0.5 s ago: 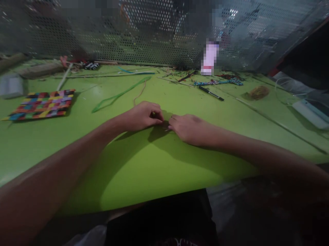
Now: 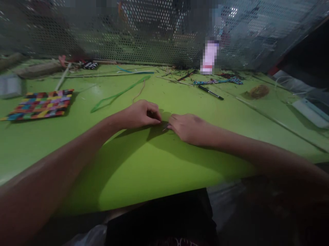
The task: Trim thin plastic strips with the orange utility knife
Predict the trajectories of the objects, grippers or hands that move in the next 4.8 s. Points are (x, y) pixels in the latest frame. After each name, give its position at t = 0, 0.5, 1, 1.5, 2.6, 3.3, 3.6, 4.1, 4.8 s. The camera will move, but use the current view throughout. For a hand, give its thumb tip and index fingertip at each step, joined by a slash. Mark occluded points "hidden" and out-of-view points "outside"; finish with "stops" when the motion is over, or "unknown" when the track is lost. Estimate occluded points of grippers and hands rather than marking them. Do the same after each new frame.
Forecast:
orange utility knife: (166, 127) (167, 125) (168, 127) (168, 127) (167, 127) (190, 126) (205, 125) stops
short pink plastic strip piece: (163, 122) (163, 122) (164, 122) (164, 123) (163, 123) (160, 106) (179, 107) hidden hidden
left hand: (162, 122)/(161, 123) (161, 122)/(163, 125) (162, 122)/(163, 125) (162, 122)/(163, 125) (161, 119)/(161, 122) (164, 101)/(160, 101) (163, 101)/(161, 102) (163, 111)/(163, 110) (161, 112)/(162, 110)
right hand: (170, 126)/(172, 127) (174, 123)/(172, 123) (174, 125)/(174, 127) (176, 126)/(174, 128) (171, 127)/(171, 127) (163, 114)/(161, 112) (179, 106)/(179, 112) unknown

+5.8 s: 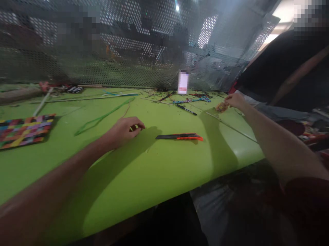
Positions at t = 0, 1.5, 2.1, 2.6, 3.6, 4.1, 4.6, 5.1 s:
orange utility knife: (181, 137) (181, 137) (181, 137) (175, 132) (229, 168) (145, 106) (177, 96) (179, 100)
long thin pink plastic strip: (126, 111) (126, 111) (117, 120) (128, 115) (144, 84) (154, 92) (147, 107) (143, 91)
left hand: (141, 129)/(145, 130) (140, 127)/(144, 129) (115, 115)/(114, 114) (121, 119)/(117, 121) (132, 109)/(130, 107) (143, 116)/(139, 118) (128, 121)/(127, 121) (118, 99)/(116, 98)
right hand: (223, 100)/(225, 100) (222, 102)/(221, 101) (206, 100)/(203, 98) (186, 134)/(182, 132) (188, 150)/(187, 146) (149, 115)/(145, 107) (167, 98)/(168, 98) (167, 94)/(171, 94)

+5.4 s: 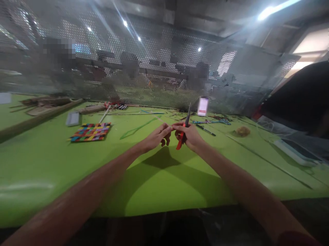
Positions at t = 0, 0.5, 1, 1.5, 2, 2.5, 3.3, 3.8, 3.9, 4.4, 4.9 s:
orange utility knife: (184, 130) (181, 130) (181, 122) (184, 141) (182, 147) (181, 147) stops
long thin pink plastic strip: (154, 120) (148, 122) (147, 122) (151, 129) (154, 133) (154, 132) (154, 132) (152, 132) (152, 132) (150, 130) (153, 129)
left hand: (173, 127)/(170, 133) (170, 125)/(166, 132) (173, 129)/(172, 133) (179, 138)/(177, 140) (181, 144)/(180, 146) (181, 144)/(179, 146) (180, 144)/(180, 146) (179, 145)/(179, 147) (179, 145)/(180, 146) stops
right hand: (173, 126)/(174, 125) (170, 131)/(172, 131) (172, 129)/(171, 127) (177, 142)/(180, 145) (179, 144)/(182, 148) (177, 144)/(180, 148) stops

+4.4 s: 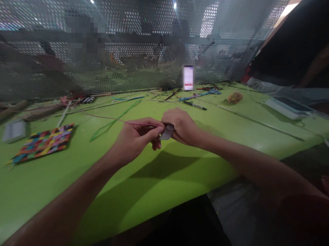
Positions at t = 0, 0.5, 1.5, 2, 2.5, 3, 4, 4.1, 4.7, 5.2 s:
orange utility knife: (169, 131) (168, 131) (168, 131) (168, 131) (168, 132) (170, 125) (171, 129) (171, 130) (167, 112) (173, 119)
long thin pink plastic strip: (121, 120) (125, 118) (123, 121) (120, 124) (119, 125) (110, 121) (135, 91) (138, 95) (168, 121) hidden
left hand: (164, 129)/(166, 131) (163, 130)/(163, 130) (164, 129)/(165, 130) (165, 129)/(165, 131) (165, 130)/(165, 132) (162, 126)/(162, 129) (161, 126)/(160, 130) (161, 126)/(159, 130) (170, 150)/(169, 150) (154, 113)/(159, 133)
right hand: (162, 126)/(169, 131) (163, 126)/(168, 131) (162, 127)/(168, 132) (160, 126)/(167, 133) (160, 127)/(168, 133) (164, 123)/(172, 127) (166, 125)/(166, 128) (165, 125)/(165, 128) (165, 112)/(167, 112) (167, 122)/(167, 123)

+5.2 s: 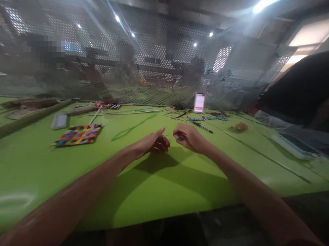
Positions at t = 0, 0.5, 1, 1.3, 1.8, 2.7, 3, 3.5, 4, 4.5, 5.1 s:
orange utility knife: (182, 136) (179, 144) (180, 143) (180, 139) (184, 132) hidden hidden (259, 123) (213, 104) (182, 128) (206, 121)
long thin pink plastic strip: hidden hidden hidden (185, 113) (175, 138) hidden hidden hidden (203, 96) (181, 109) (171, 126)
left hand: (167, 129)/(168, 146) (174, 139)/(167, 150) (171, 142)/(172, 150) (172, 141)/(170, 150) (173, 148)/(169, 157) (175, 158)/(167, 167) (174, 159)/(167, 168) (173, 157)/(169, 166) (174, 145)/(170, 147) (174, 151)/(171, 153) (148, 133)/(146, 135)
right hand: (176, 138)/(176, 139) (169, 144)/(173, 144) (171, 143)/(173, 146) (171, 141)/(175, 145) (183, 130)/(184, 132) unknown

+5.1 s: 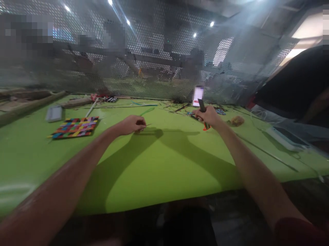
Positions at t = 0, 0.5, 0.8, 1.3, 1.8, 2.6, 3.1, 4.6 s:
orange utility knife: (204, 115) (195, 119) (184, 133) (186, 125) (179, 138) stops
long thin pink plastic strip: (170, 120) (165, 116) (153, 131) (110, 127) (133, 132) (142, 130) stops
left hand: (146, 127)/(145, 129) (161, 125)/(156, 129) (174, 131)/(173, 139) (173, 128)/(171, 134) (174, 135)/(174, 138) stops
right hand: (192, 112)/(197, 117) (187, 109)/(185, 112) (172, 132)/(177, 138) (173, 133)/(185, 133) (171, 134)/(178, 141) (171, 136)/(178, 142) (169, 136)/(176, 142) (171, 135)/(171, 143)

